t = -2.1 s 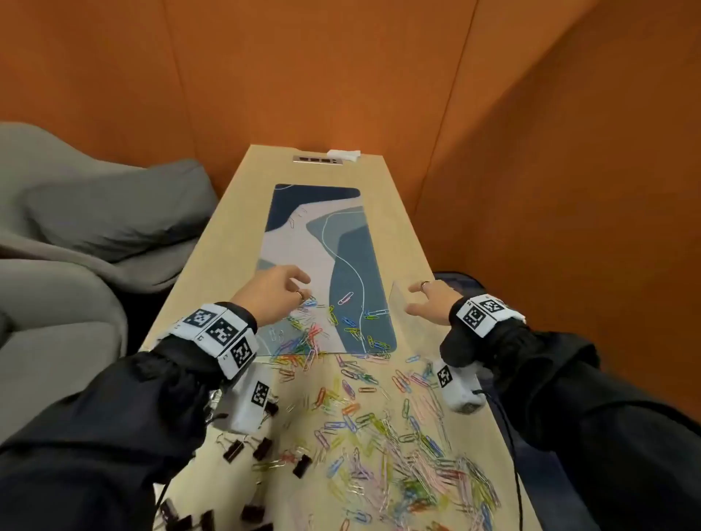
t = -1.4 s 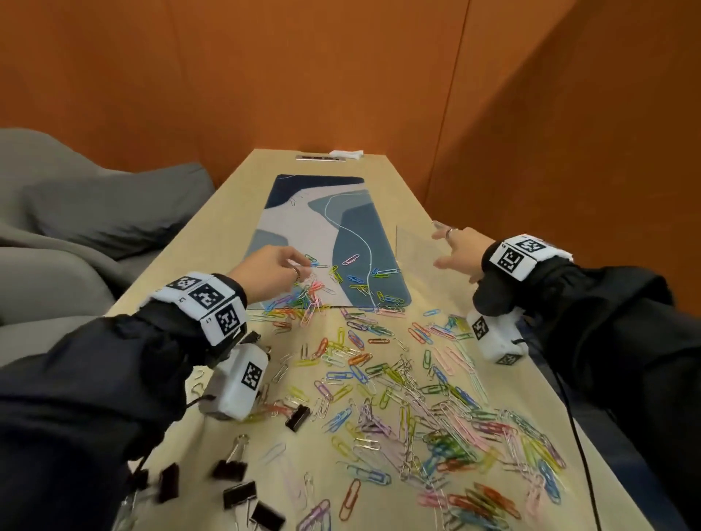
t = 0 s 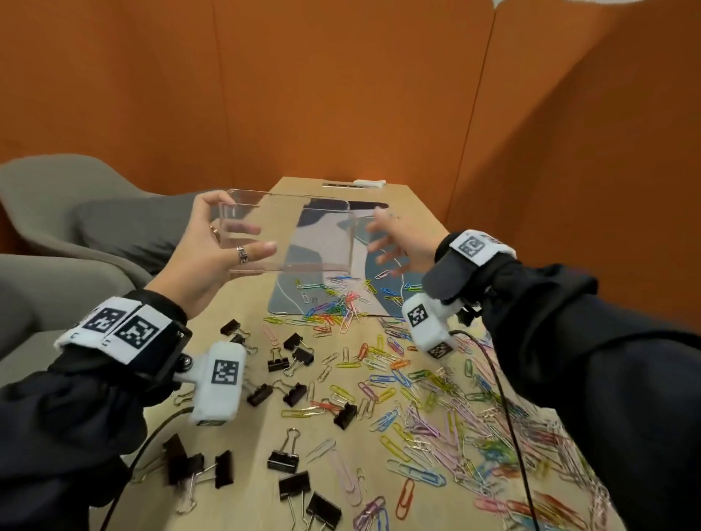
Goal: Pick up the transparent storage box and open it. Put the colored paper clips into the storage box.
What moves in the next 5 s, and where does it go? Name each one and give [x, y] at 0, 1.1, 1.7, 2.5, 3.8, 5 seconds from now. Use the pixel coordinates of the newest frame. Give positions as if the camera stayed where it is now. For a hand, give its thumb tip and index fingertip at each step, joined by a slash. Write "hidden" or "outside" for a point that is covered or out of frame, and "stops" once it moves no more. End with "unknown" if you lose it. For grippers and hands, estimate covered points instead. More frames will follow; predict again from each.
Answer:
transparent storage box: [287, 232] [248, 256] [236, 258] [217, 253] [231, 262] [256, 279]
bunch of colored paper clips: hidden [342, 301] [336, 309] [332, 324] [354, 330] [282, 262]
left hand: [271, 250]/[240, 205] [235, 271]/[204, 229] [224, 274]/[189, 232] [207, 269]/[169, 228] [218, 278]/[186, 233] [237, 303]/[217, 255]
right hand: [371, 208]/[361, 233] [350, 285]/[353, 286] [343, 302]/[341, 297] [318, 325]/[309, 308] [348, 346]/[348, 334] [284, 260]/[279, 244]

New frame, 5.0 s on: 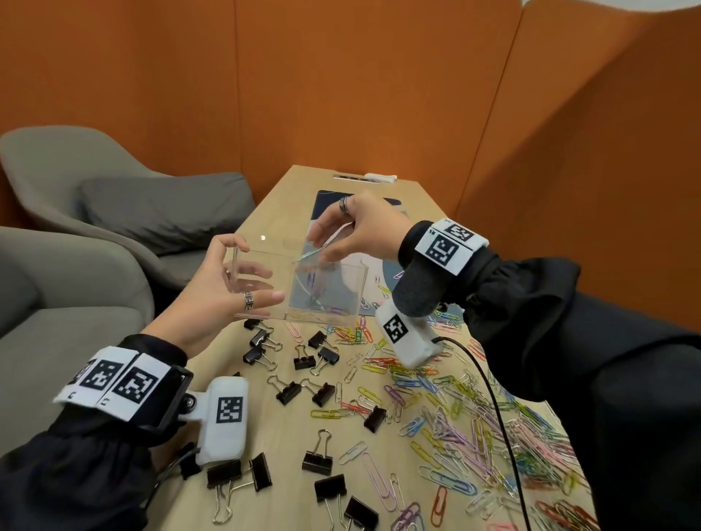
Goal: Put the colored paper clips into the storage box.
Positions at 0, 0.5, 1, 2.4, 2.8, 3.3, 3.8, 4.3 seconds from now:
bunch of colored paper clips: [315, 261] [317, 306] [311, 298] [321, 304] [323, 306] [313, 307] [316, 309] [319, 311]
left hand: [283, 304]/[254, 250] [288, 298]/[249, 247] [281, 291]/[237, 243] [293, 299]/[250, 243] [285, 295]/[252, 245] [278, 296]/[245, 250] [281, 298]/[249, 252] [285, 300]/[254, 254]
right hand: [319, 259]/[315, 242] [378, 206]/[373, 227] [397, 256]/[418, 265] [436, 277]/[452, 284] [408, 289]/[426, 311] [395, 318]/[393, 312] [406, 349]/[395, 327] [408, 347]/[402, 336]

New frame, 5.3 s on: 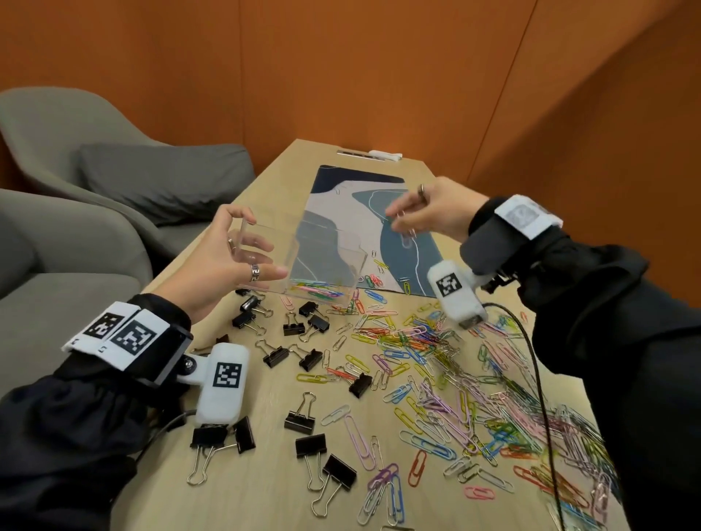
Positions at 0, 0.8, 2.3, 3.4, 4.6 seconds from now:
transparent storage box: [301, 258] [290, 245] [257, 223] [255, 220] [265, 229]
bunch of colored paper clips: [404, 227] [307, 262] [283, 242] [281, 240] [289, 249]
left hand: [286, 275]/[258, 224] [275, 256]/[241, 212] [249, 234]/[206, 193] [248, 230]/[199, 192] [258, 238]/[215, 197]
right hand: [391, 229]/[388, 220] [341, 160]/[335, 191] [305, 300]/[288, 295] [343, 291]/[310, 300] [361, 279]/[359, 266]

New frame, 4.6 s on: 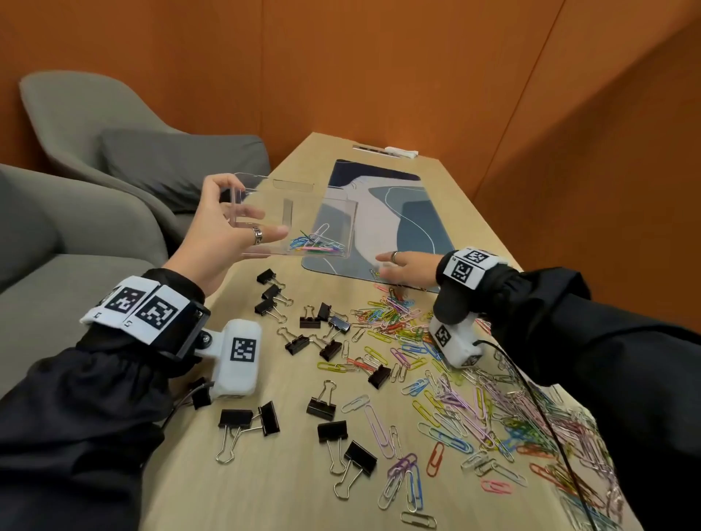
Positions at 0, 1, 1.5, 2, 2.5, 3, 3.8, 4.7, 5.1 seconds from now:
transparent storage box: [294, 219] [297, 224] [299, 227] [316, 236] [320, 239] [329, 217] [337, 219] [352, 235] [343, 227]
bunch of colored paper clips: [315, 240] [320, 245] [322, 247] [335, 260] hidden hidden hidden hidden hidden
bunch of colored paper clips: [383, 310] [378, 324] [394, 301] [371, 189] [340, 263] [356, 239] [365, 241] [379, 256] [371, 248]
left hand: [286, 227]/[246, 185] [290, 233]/[253, 188] [292, 234]/[255, 190] [305, 247]/[272, 202] [312, 251]/[280, 205] [317, 232]/[278, 186] [328, 233]/[286, 187] [343, 249]/[301, 199] [333, 241]/[291, 190]
right hand: [380, 273]/[377, 260] [374, 336]/[370, 322] [391, 313]/[388, 303] [374, 204]/[379, 194] [353, 198]/[358, 215] [426, 252]/[434, 255] [388, 273]/[405, 290] [494, 294]/[496, 313] [497, 300]/[512, 333]

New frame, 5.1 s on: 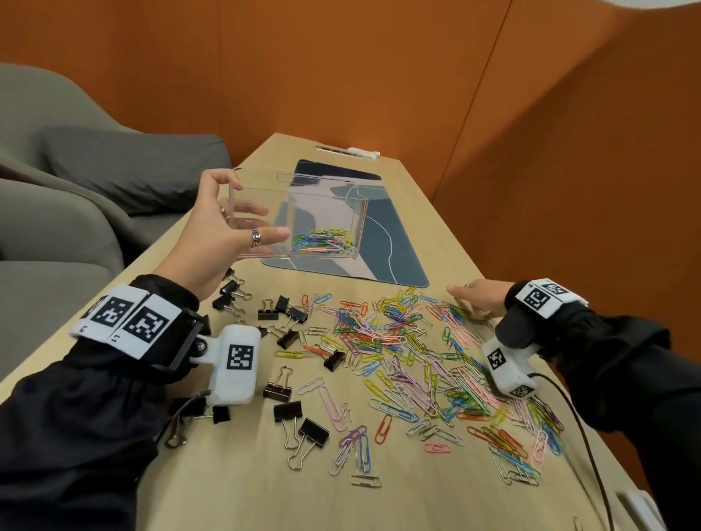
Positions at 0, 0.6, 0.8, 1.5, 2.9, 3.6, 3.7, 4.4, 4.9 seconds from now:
transparent storage box: [296, 219] [300, 220] [301, 221] [301, 222] [301, 232] [300, 226] [294, 220] [282, 215] [285, 218]
bunch of colored paper clips: hidden hidden [381, 316] [375, 315] [332, 212] [321, 243] [316, 239] [307, 236] [310, 238]
bunch of colored paper clips: hidden hidden hidden hidden hidden hidden hidden [338, 321] [353, 311]
left hand: [286, 232]/[245, 185] [291, 232]/[249, 185] [291, 234]/[250, 185] [291, 236]/[252, 189] [295, 241]/[256, 197] [290, 237]/[248, 192] [285, 234]/[243, 188] [276, 227]/[231, 185] [278, 230]/[235, 186]
right hand: [446, 286]/[461, 316] [396, 294]/[402, 298] [381, 302]/[382, 297] [368, 324]/[370, 309] [335, 222]/[329, 206] [354, 148]/[352, 170] [384, 143]/[386, 166] [341, 334]/[321, 309] [350, 318]/[349, 306]

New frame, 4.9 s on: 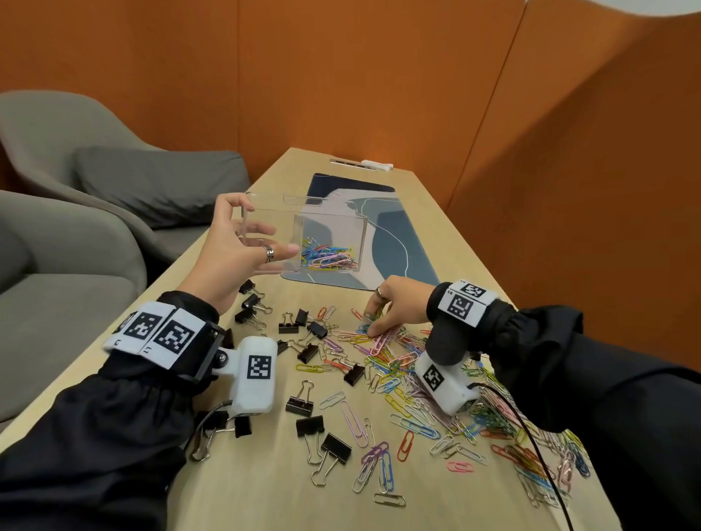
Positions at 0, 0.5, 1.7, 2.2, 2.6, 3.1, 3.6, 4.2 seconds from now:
transparent storage box: [303, 235] [310, 244] [297, 227] [282, 214] [284, 218] [288, 223] stops
bunch of colored paper clips: [369, 325] [386, 200] [323, 244] hidden hidden hidden hidden hidden
left hand: [296, 247]/[256, 206] [303, 255]/[264, 213] [290, 242]/[250, 199] [274, 230]/[229, 191] [279, 231]/[233, 194] [282, 236]/[238, 198] [281, 235]/[237, 197] [287, 239]/[244, 199]
right hand: [367, 333]/[364, 320] [382, 214]/[384, 206] [377, 209]/[371, 222] [346, 297]/[344, 299] [366, 320]/[342, 324] [335, 316]/[301, 319] [367, 324]/[337, 334] [319, 375]/[320, 353]

